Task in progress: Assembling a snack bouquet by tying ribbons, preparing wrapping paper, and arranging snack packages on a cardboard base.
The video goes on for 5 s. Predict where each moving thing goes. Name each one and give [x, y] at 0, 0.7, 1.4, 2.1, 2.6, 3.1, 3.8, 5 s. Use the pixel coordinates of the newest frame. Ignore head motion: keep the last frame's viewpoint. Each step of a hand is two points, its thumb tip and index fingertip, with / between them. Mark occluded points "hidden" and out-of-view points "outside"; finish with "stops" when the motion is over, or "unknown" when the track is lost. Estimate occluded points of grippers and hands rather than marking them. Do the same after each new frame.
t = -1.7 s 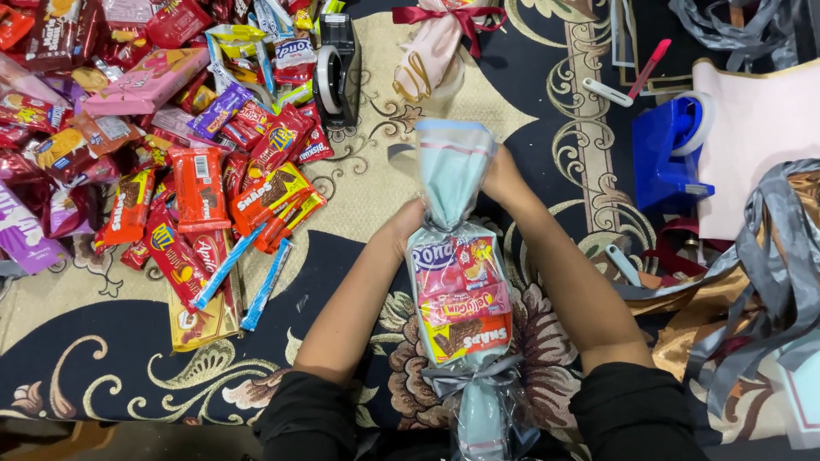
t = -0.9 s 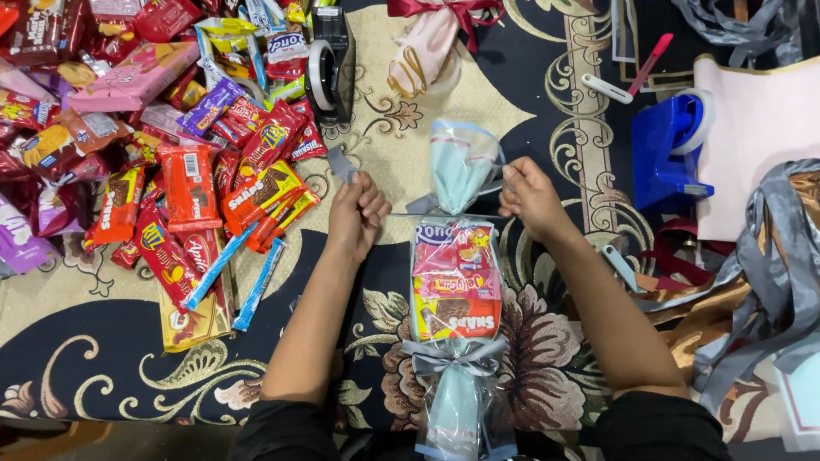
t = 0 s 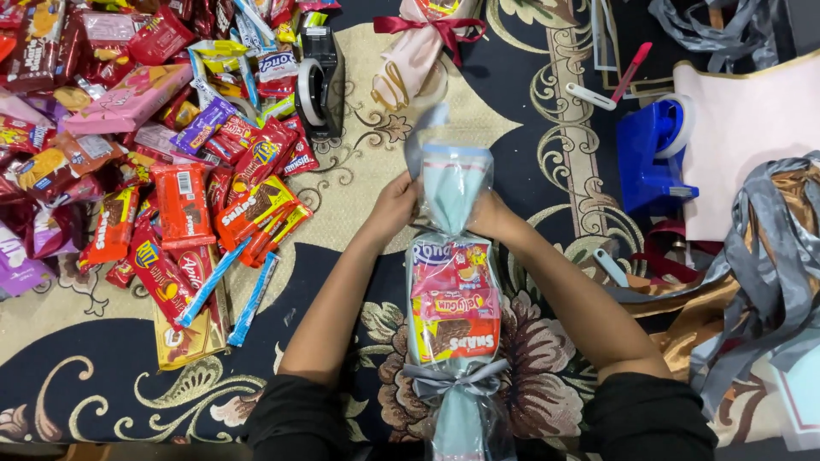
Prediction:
candy-shaped snack bouquet in blue and clear wrap: [454, 298] [454, 295] [433, 277] [436, 259] stops
gray satin ribbon: [436, 230] [439, 229] [439, 212] [455, 175] [431, 209] [452, 173] [444, 178] [450, 201]
left hand: [423, 177]/[432, 189] [431, 184]/[430, 183] [355, 208]/[356, 224] [435, 171]/[442, 181] [441, 252]/[440, 239] [425, 166]/[447, 168] [426, 166]/[430, 207] [405, 192]/[419, 176]
right hand: [446, 189]/[440, 188] [446, 189]/[442, 186] [470, 191]/[471, 186] [452, 167]/[456, 160] [427, 196]/[417, 191] [459, 179]/[446, 163] [461, 199]/[438, 189] [510, 200]/[501, 186]

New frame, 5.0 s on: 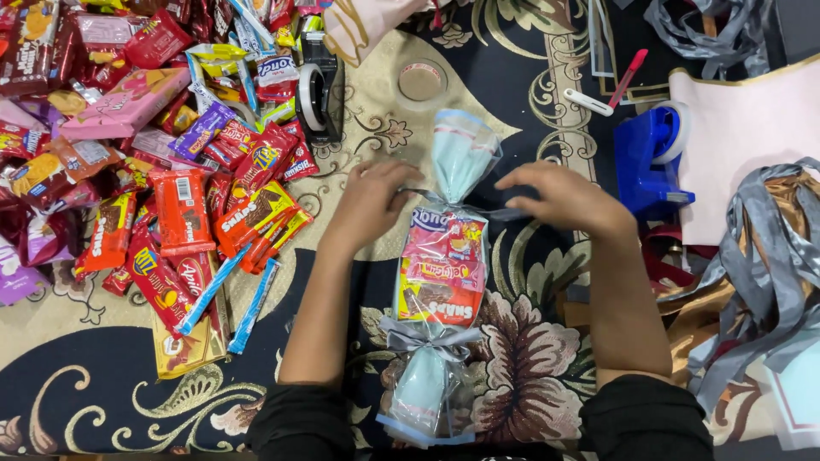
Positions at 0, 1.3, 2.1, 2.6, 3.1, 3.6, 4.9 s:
gray satin ribbon: [452, 205] [451, 206] [455, 190] [459, 195] [451, 181] [452, 180] [450, 207]
left hand: [408, 196]/[421, 180] [404, 199]/[397, 207] [442, 186]/[442, 182] [448, 219]/[452, 200] [443, 181]/[444, 183] [453, 189]/[442, 189] [425, 198]/[405, 215]
right hand: [511, 204]/[502, 190] [508, 219]/[508, 219] [471, 191]/[473, 191] [467, 182]/[468, 183] [461, 181]/[462, 173] [447, 187]/[449, 168] [483, 229]/[493, 230]

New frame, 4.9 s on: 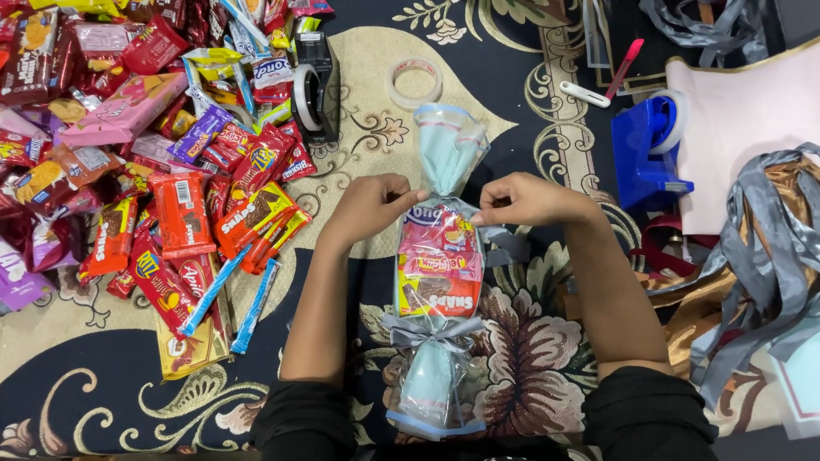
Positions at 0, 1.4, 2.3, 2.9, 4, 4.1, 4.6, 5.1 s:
gray satin ribbon: [446, 201] [444, 193] [439, 173] [444, 176] [441, 181] [440, 181] [440, 185] [435, 190]
left hand: [420, 193]/[401, 211] [433, 181]/[445, 185] [436, 178]/[436, 156] [441, 185]/[443, 175] [436, 191]/[434, 183] [438, 189]/[434, 183] [435, 191]/[439, 183] [433, 194]/[439, 182]
right hand: [480, 223]/[489, 224] [452, 176]/[466, 171] [451, 179]/[449, 166] [451, 178]/[451, 169] [450, 175]/[449, 163] [449, 177]/[446, 164] [449, 174]/[443, 167] [445, 194]/[443, 190]

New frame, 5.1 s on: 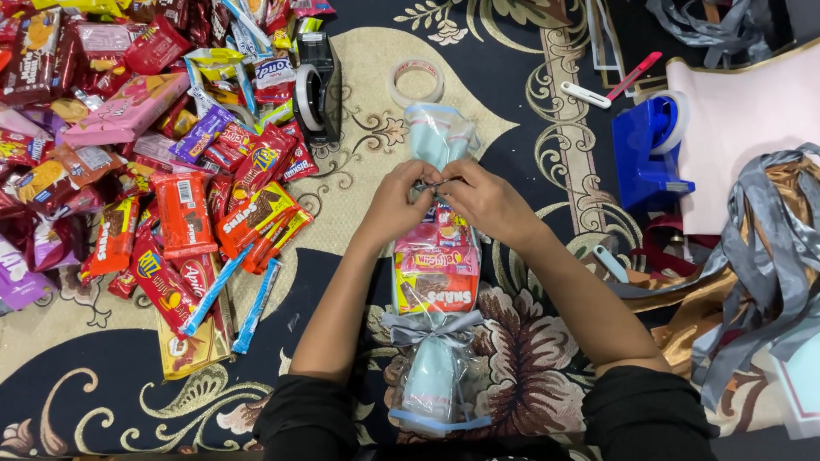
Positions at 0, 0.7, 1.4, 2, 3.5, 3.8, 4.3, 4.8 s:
left hand: [433, 193]/[439, 182] [432, 188]/[436, 186] [404, 200]/[396, 179] [411, 228]/[419, 221] [403, 165]/[391, 186] [421, 188]/[410, 199] [422, 203]/[390, 184] [365, 232]/[370, 204]
right hand: [445, 193]/[443, 190] [442, 195]/[453, 191] [473, 162]/[479, 179] [471, 185]/[471, 180] [468, 161]/[473, 193] [452, 188]/[457, 188] [453, 196]/[476, 179] [487, 237]/[473, 205]

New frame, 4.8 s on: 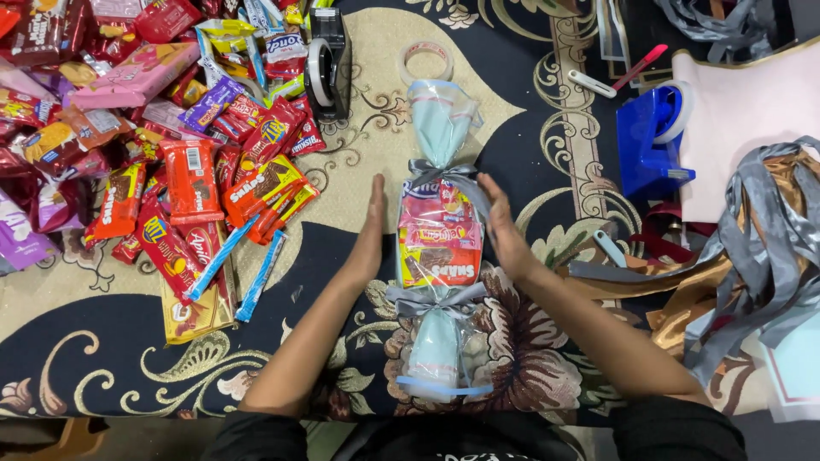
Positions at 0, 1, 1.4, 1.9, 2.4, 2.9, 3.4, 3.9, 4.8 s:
candy-shaped snack bouquet in blue and clear wrap: [439, 233] [448, 221] [470, 202] [504, 210] [366, 191] [337, 211] [338, 216] stops
gray satin ribbon: [441, 173] [452, 154] [458, 134] [506, 141] [374, 122] [341, 141] [344, 149] [346, 148] [373, 145]
pink wrapping paper with gold edge: [751, 115] [751, 115] [751, 115] [751, 115] [811, 121] [808, 99] [604, 128] [517, 180] [507, 198]
left hand: [374, 202]/[378, 177] [432, 212]/[403, 168] [458, 196]/[412, 155] [505, 206]/[451, 170] [344, 173]/[323, 142] [317, 194]/[291, 151] [327, 200]/[298, 158] [323, 198]/[298, 159] [412, 311]/[412, 241]
right hand: [494, 210]/[480, 181] [483, 226]/[490, 177] [493, 247]/[510, 204] [590, 234]/[575, 237] [669, 209]/[709, 169] [788, 190]/[786, 179] [547, 224]/[549, 203] [504, 213]/[513, 172] [710, 184]/[711, 171]

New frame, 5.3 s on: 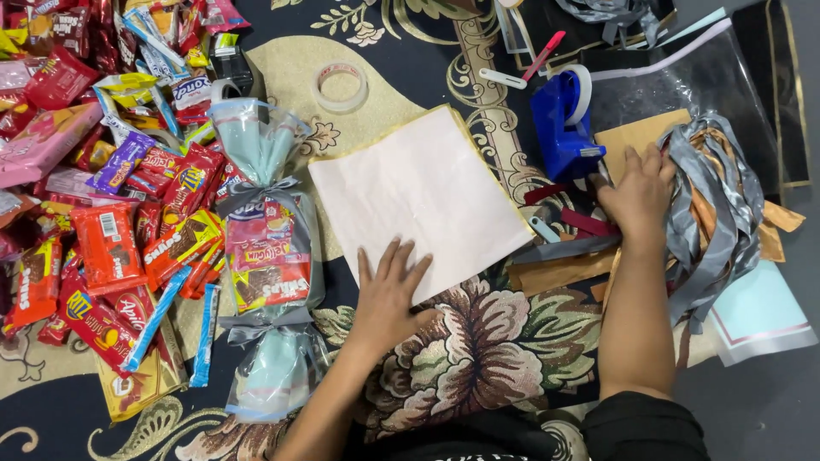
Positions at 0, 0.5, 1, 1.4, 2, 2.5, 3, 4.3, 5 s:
pink wrapping paper with gold edge: [418, 205] [411, 196] [412, 198] [427, 202] [158, 207] [396, 167] [419, 191] [417, 212] [412, 232]
clear cellophane sheet: [685, 92] [679, 90] [721, 75] [682, 104] [416, 177] hidden hidden [338, 287] [338, 287]
brown cardboard square: [641, 143] [645, 143] [691, 120] [720, 107] [459, 199] [463, 235] [467, 275] [552, 164] [552, 164]
left hand: [444, 313]/[432, 254] [411, 291]/[423, 262] [377, 257]/[354, 226] [376, 256]/[352, 230] [263, 316]/[226, 294] [350, 275]/[325, 240] [361, 253]/[345, 216] [305, 296]/[218, 257] [310, 309]/[247, 274]
right hand: [596, 177]/[630, 147] [605, 171]/[642, 144] [692, 139]/[695, 127] [726, 161]/[745, 151] [462, 229]/[452, 220] [450, 287]/[462, 252] [501, 276]/[474, 273] [491, 218]/[499, 195] [459, 222]/[452, 206]

